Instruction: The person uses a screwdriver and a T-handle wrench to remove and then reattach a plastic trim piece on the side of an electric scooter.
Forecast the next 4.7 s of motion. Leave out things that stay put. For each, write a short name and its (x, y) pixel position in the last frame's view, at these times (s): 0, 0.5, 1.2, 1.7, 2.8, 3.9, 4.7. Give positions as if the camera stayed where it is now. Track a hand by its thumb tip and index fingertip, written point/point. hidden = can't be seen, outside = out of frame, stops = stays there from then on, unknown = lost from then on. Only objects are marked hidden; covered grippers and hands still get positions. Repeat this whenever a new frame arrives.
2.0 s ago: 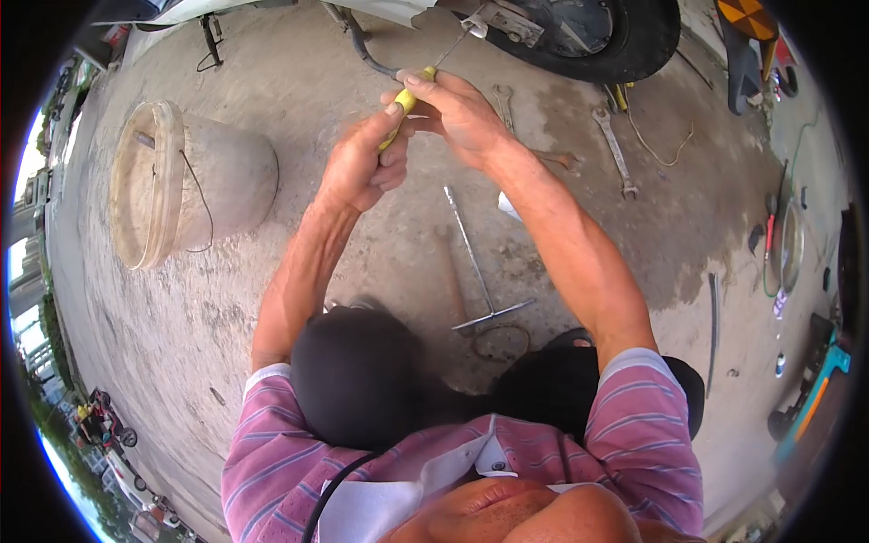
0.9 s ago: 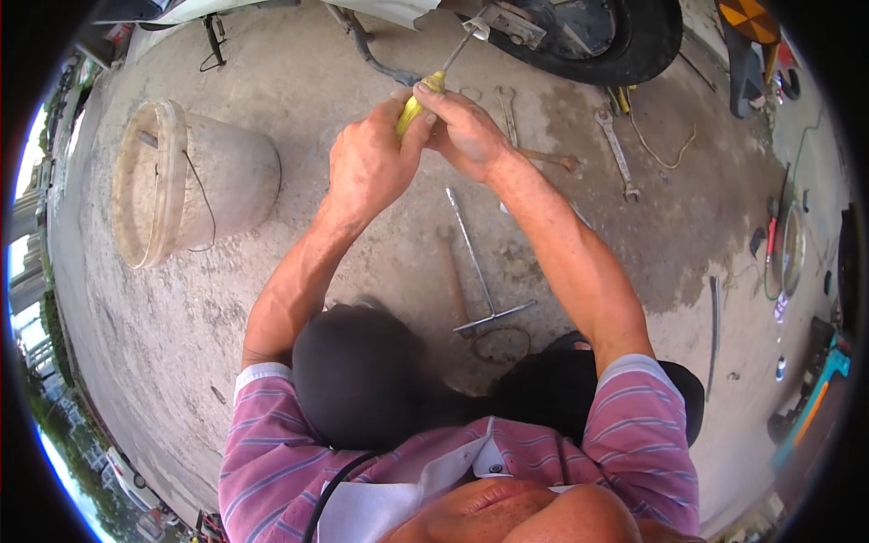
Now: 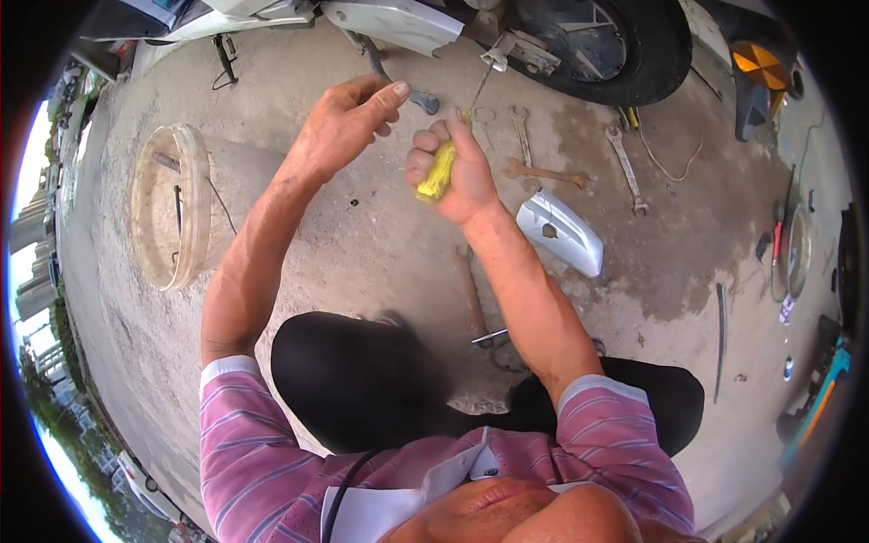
yellow-handled screwdriver: (455, 136) (470, 129) (474, 132) (471, 131) (470, 126) (458, 126) (466, 134)
left hand: (406, 89)/(397, 105) (481, 93)/(480, 120) (494, 89)/(495, 116) (488, 90)/(488, 118) (489, 81)/(492, 107) (484, 75)/(484, 101) (489, 73)/(490, 100)
right hand: (458, 112)/(441, 136) (486, 130)/(453, 132) (475, 127)/(442, 140) (469, 131)/(441, 146) (481, 143)/(450, 137) (459, 127)/(428, 153) (481, 135)/(443, 142)

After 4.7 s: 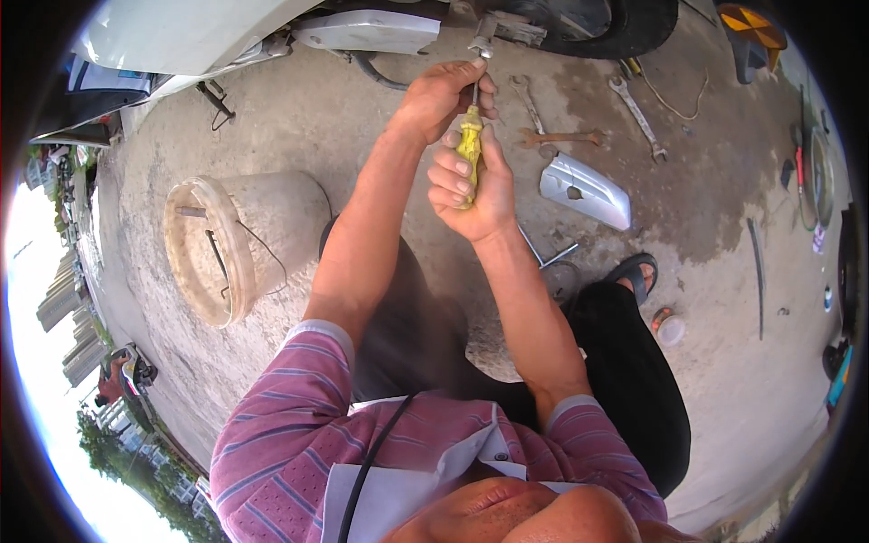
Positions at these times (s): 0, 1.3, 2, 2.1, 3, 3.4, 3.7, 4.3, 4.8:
right hand: (487, 126)/(452, 143) (475, 122)/(446, 145) (482, 129)/(441, 152) (474, 127)/(442, 152) (474, 130)/(451, 157) (482, 130)/(452, 151) (472, 127)/(450, 150) (471, 128)/(456, 152) (474, 137)/(441, 164)

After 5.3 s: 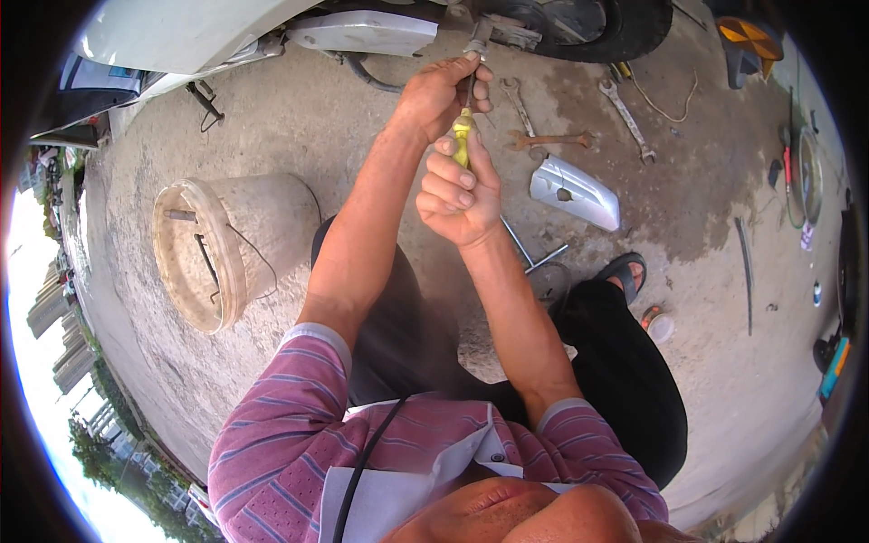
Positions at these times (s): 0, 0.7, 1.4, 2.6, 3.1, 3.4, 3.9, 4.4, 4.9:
left hand: (473, 55)/(487, 77) (476, 56)/(489, 77) (472, 59)/(486, 75) (470, 57)/(486, 72) (470, 57)/(484, 70) (468, 55)/(477, 68) (469, 49)/(468, 60) (454, 53)/(477, 68) (451, 52)/(485, 71)
right hand: (476, 135)/(455, 150) (484, 147)/(452, 166) (453, 149)/(429, 162) (449, 157)/(447, 169) (460, 150)/(460, 151) (471, 139)/(463, 143) (461, 144)/(467, 146) (459, 143)/(470, 141) (464, 136)/(458, 132)

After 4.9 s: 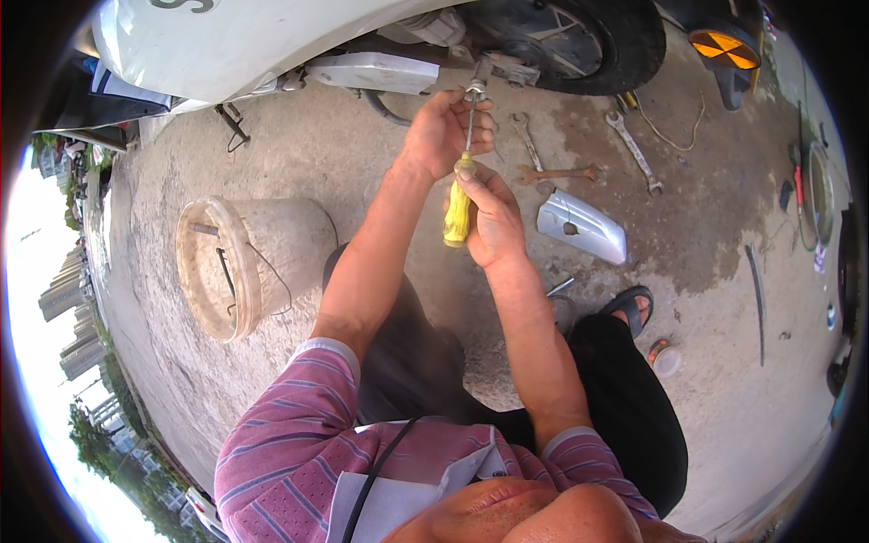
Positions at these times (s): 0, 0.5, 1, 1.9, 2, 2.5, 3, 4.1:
yellow-handled screwdriver: (464, 172) (467, 169) (476, 169) (457, 243) stops
left hand: (456, 91)/(488, 108) (459, 87)/(484, 105) (461, 84)/(482, 100) (398, 70)/(414, 56) (384, 62)/(403, 44) (371, 86)/(394, 65) (371, 81)/(403, 65) (373, 65)/(388, 48)
right hand: (465, 172)/(461, 169) (458, 165)/(449, 181) (460, 177)/(478, 183) (510, 205)/(515, 203) (523, 212)/(526, 209) (515, 216)/(517, 215) (490, 167)/(495, 161) (471, 179)/(472, 166)

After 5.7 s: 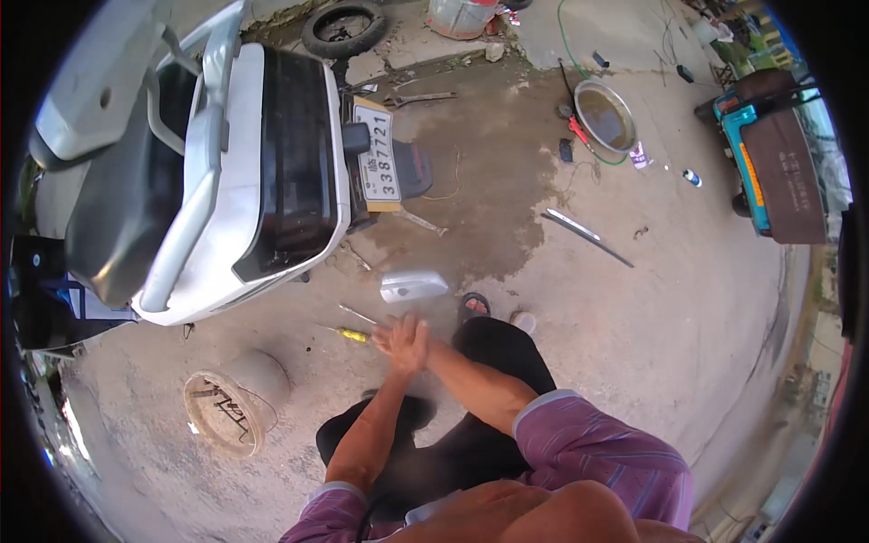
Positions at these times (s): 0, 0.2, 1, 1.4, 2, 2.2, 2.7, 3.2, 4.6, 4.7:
left hand: (416, 323)/(406, 311) (422, 326)/(416, 323) (471, 379)/(453, 373) (546, 106)/(547, 119) (694, 108)/(691, 112) (701, 101)/(700, 104) (673, 23)/(674, 25) (668, 3)/(667, 6) outside outside
right hand: (379, 314)/(372, 318) (492, 339)/(461, 353) (669, 410)/(660, 411) (709, 365)/(699, 367) (777, 237)/(776, 238) (782, 197)/(777, 195) (752, 166)/(752, 167) (736, 107)/(736, 108) (700, 10)/(700, 11) (688, 4)/(688, 6)

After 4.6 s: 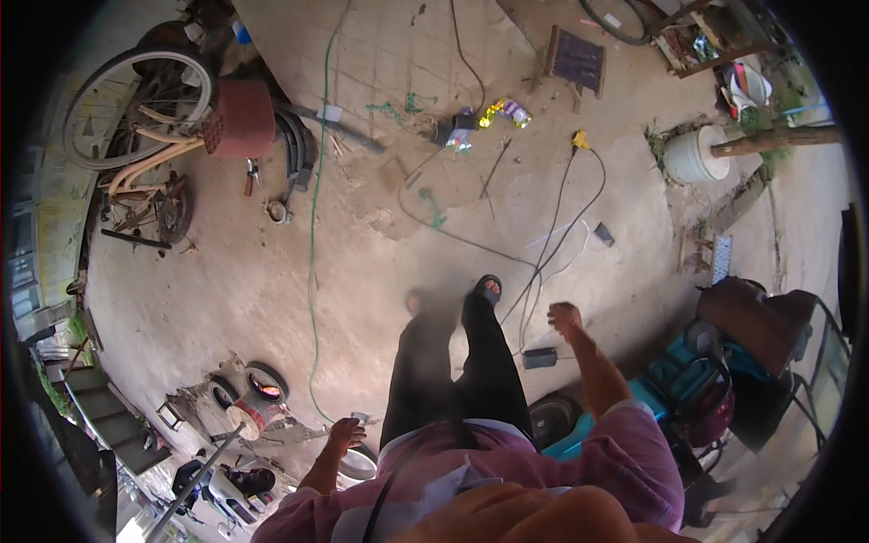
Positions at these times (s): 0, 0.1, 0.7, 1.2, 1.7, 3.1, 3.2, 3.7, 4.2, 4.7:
short thin metal rod: (490, 204) (490, 204) (490, 219) (515, 262) (548, 325) (587, 307) (572, 310) (578, 313) (585, 318) (582, 327)
left hand: (359, 417)/(361, 419) (368, 416)/(371, 418) (403, 445)/(404, 447) (401, 442)/(405, 444) (361, 406)/(367, 402) (393, 424)/(396, 418) (388, 428)/(389, 423) (395, 434)/(395, 426) (395, 426)/(397, 426) (389, 426)/(385, 419)
right hand: (556, 308)/(554, 311) (538, 280)/(537, 284) (494, 220)/(503, 219) (567, 389)/(574, 390) (563, 364)/(564, 364) (584, 325)/(581, 328) (576, 325)/(573, 327) (575, 338)/(574, 338) stops

